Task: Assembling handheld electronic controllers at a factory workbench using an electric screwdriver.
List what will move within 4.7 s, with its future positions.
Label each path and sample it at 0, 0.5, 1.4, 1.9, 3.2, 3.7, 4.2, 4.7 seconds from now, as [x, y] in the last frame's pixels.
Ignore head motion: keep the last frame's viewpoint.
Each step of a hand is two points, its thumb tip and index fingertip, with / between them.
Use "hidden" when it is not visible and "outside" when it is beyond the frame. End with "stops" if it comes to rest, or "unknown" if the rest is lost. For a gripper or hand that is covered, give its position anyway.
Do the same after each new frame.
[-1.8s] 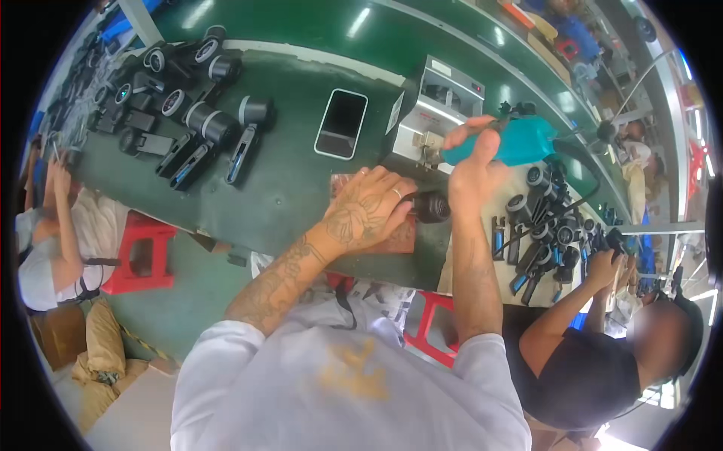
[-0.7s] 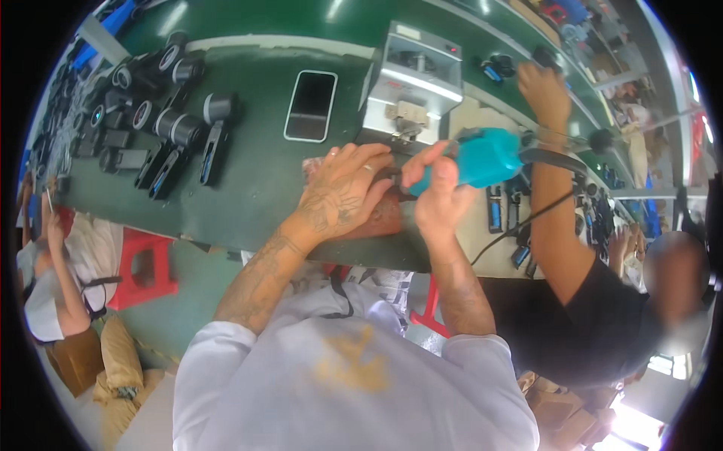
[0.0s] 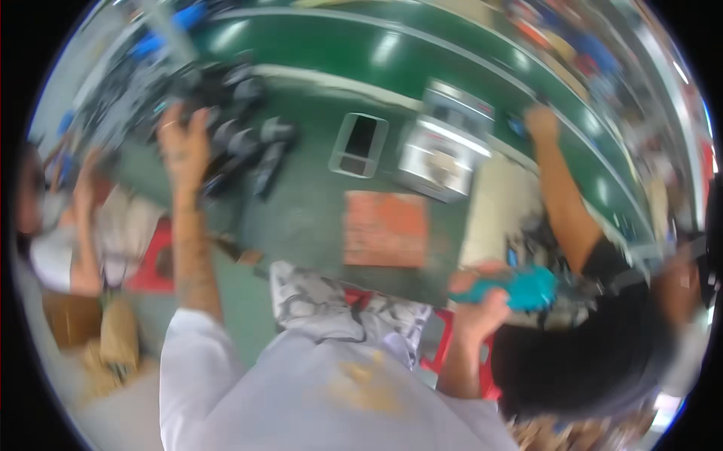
teal electric screwdriver: [514, 291] [510, 303] [537, 301] [533, 284] [503, 153] [492, 178] [490, 168] [539, 234]
black handheld fan with gray rim and blue battery: hidden hidden [562, 204] [483, 215] [436, 222] [427, 226] [431, 225] [442, 239]
left hand: [205, 111]/[187, 100] [521, 223]/[522, 210] [561, 202]/[554, 189] [457, 230]/[464, 211] [425, 235]/[424, 209] [424, 237]/[425, 210] [423, 234]/[425, 207] [416, 252]/[421, 231]
right hand: [501, 292]/[484, 264] [477, 307]/[482, 280] [507, 299]/[508, 286] [515, 286]/[506, 260] [489, 147]/[470, 147] [480, 175]/[459, 172] [480, 161]/[459, 160] [531, 225]/[521, 199]

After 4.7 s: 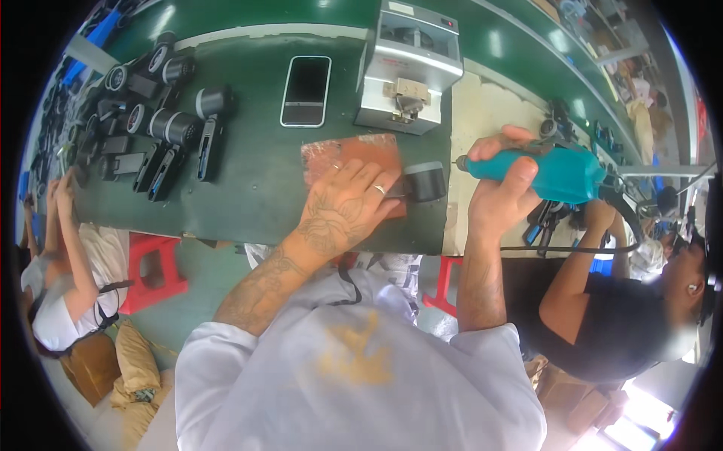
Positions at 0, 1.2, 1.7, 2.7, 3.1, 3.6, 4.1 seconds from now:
teal electric screwdriver: [542, 174] [450, 101] [450, 101] [516, 197] [482, 289] [474, 289] [478, 280]
black handheld fan with gray rim and blue battery: [418, 183] [359, 174] [352, 175] [373, 180] [387, 189] [386, 190] [378, 183]
black plastic handle cover: hidden [389, 219] [383, 220] [382, 225] [389, 258] [386, 256] [382, 249]
black plastic handle shell: hidden [377, 224] [372, 222] [368, 228] [378, 250] [374, 252] [372, 244]
left hand: [390, 203]/[391, 178] [379, 221]/[377, 192] [370, 220]/[370, 189] [376, 219]/[387, 207] [389, 230]/[397, 218] [388, 234]/[389, 213] [379, 222]/[391, 209]
right hand: [528, 161]/[507, 127] [388, 233]/[391, 195] [384, 237]/[394, 195] [564, 221]/[496, 151] [513, 316]/[471, 227] [502, 308]/[451, 250] [525, 302]/[472, 223]

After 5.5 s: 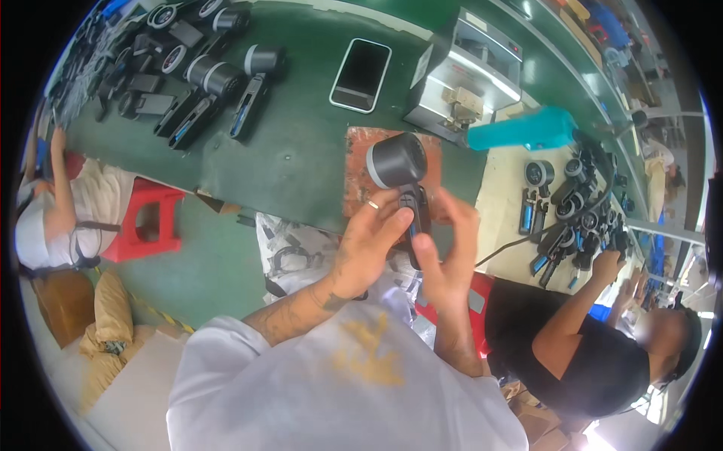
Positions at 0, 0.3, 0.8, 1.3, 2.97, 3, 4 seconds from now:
black handheld fan with gray rim and blue battery: [399, 168] [406, 172] [386, 167] [407, 180] [423, 170] [422, 170] [415, 163]
black plastic handle cover: [420, 223] [426, 222] [467, 209] hidden [495, 212] stops
black plastic handle shell: [408, 223] [414, 222] [393, 239] [382, 242] [377, 220] [376, 220] [357, 216]
left hand: [405, 210]/[411, 188] [411, 218]/[414, 191] [375, 198]/[403, 183] [379, 208]/[403, 199] [378, 212]/[389, 190] [377, 212]/[389, 190] [353, 197]/[368, 181]
right hand: [432, 230]/[452, 192] [421, 232]/[434, 197] [462, 224]/[480, 195] [411, 226]/[417, 205] [398, 214]/[400, 207] [398, 214]/[399, 207] [391, 214]/[397, 207]

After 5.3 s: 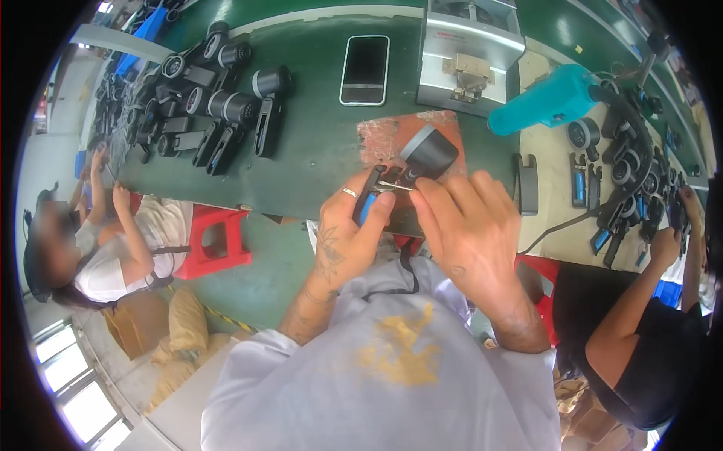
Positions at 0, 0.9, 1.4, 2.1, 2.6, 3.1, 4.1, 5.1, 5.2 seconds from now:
black handheld fan with gray rim and blue battery: [426, 157] [428, 160] [427, 165] [438, 158] [443, 159] stops
black plastic handle shell: [368, 198] [375, 202] [369, 195] [388, 207] [387, 203] [383, 205] [387, 207] [397, 209] [388, 210]
thin metal rod: [398, 186] [401, 187] [417, 179] [442, 242] hidden hidden hidden hidden hidden
left hand: [386, 199]/[387, 175] [391, 202]/[393, 177] [392, 210]/[393, 174] [368, 193]/[389, 158] [367, 190]/[390, 166] [363, 185]/[391, 169] [364, 189]/[390, 167] [375, 195]/[399, 175] [373, 199]/[393, 179]
right hand: [427, 201]/[430, 187] [430, 201]/[431, 190] [415, 198]/[430, 177] [399, 206]/[433, 189] [384, 221]/[411, 202] [387, 215]/[405, 199] [394, 216]/[404, 204] [399, 219]/[401, 200] [394, 219]/[394, 201]

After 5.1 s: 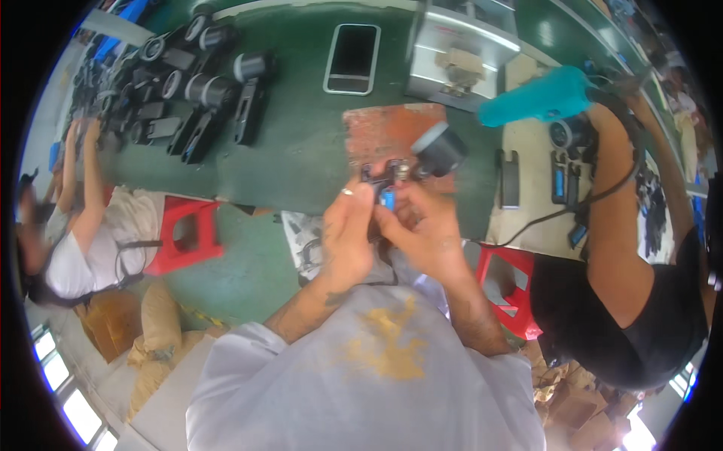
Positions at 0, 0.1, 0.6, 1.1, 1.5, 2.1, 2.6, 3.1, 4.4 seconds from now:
black handheld fan with gray rim and blue battery: [435, 152] [430, 151] [435, 152] [543, 308] [666, 195] hidden hidden hidden hidden
black plastic handle cover: [509, 180] [509, 180] [509, 180] [509, 180] [509, 180] [509, 180] [508, 176] [546, 188] hidden
black plastic handle shell: [380, 201] [370, 202] [336, 186] [347, 180] [382, 151] [386, 149] [377, 167] [385, 195] [408, 221]
left hand: [358, 187]/[381, 166] [355, 190]/[375, 170] [311, 170]/[339, 143] [325, 162]/[355, 138] [375, 139]/[394, 130] [385, 141]/[401, 146] [353, 138]/[399, 133] [362, 168]/[406, 155] [376, 186]/[432, 171]
right hand: [379, 211]/[381, 192] [375, 212]/[375, 193] [399, 220]/[408, 192] [638, 302]/[603, 252] [672, 190]/[661, 176] [684, 189]/[677, 177] [502, 187]/[522, 178] [553, 206]/[553, 203] [536, 260]/[535, 251]

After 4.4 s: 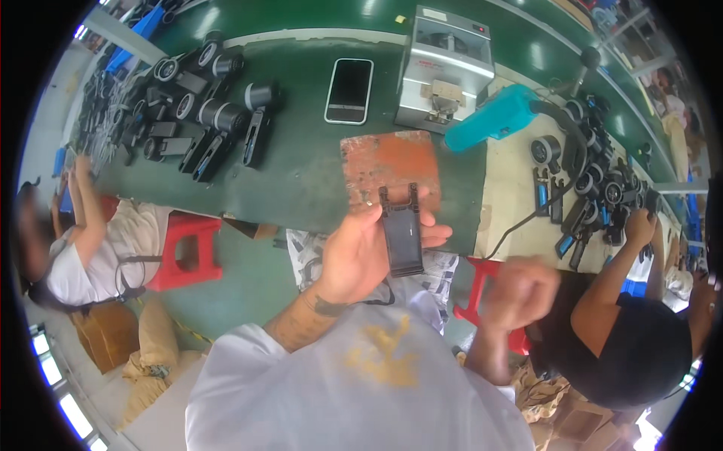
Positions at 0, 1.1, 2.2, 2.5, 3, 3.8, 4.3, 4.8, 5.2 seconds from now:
teal electric screwdriver: [494, 118] [494, 118] [494, 118] [501, 107] [566, 213] [566, 232] [553, 210] [538, 98] [506, 66]
black plastic handle shell: [402, 232] [438, 364] hidden hidden hidden hidden hidden hidden hidden
black handheld fan with gray rim: hidden hidden [575, 125] [575, 125] [586, 121] [582, 129] [452, 163] [451, 168] [447, 164]
left hand: [375, 201]/[423, 189] [405, 190]/[414, 171] [335, 241]/[341, 221] [350, 211]/[360, 188] [583, 141]/[575, 135] [570, 146]/[565, 132] [427, 185]/[434, 162] [436, 182]/[438, 155] [435, 180]/[435, 149]
right hand: [520, 267]/[519, 260] [428, 373]/[420, 368] [451, 191]/[481, 172] [464, 108]/[485, 98] [572, 227]/[545, 191] [579, 244]/[556, 210] [557, 218]/[521, 170] [537, 90]/[496, 73] [487, 55]/[468, 62]

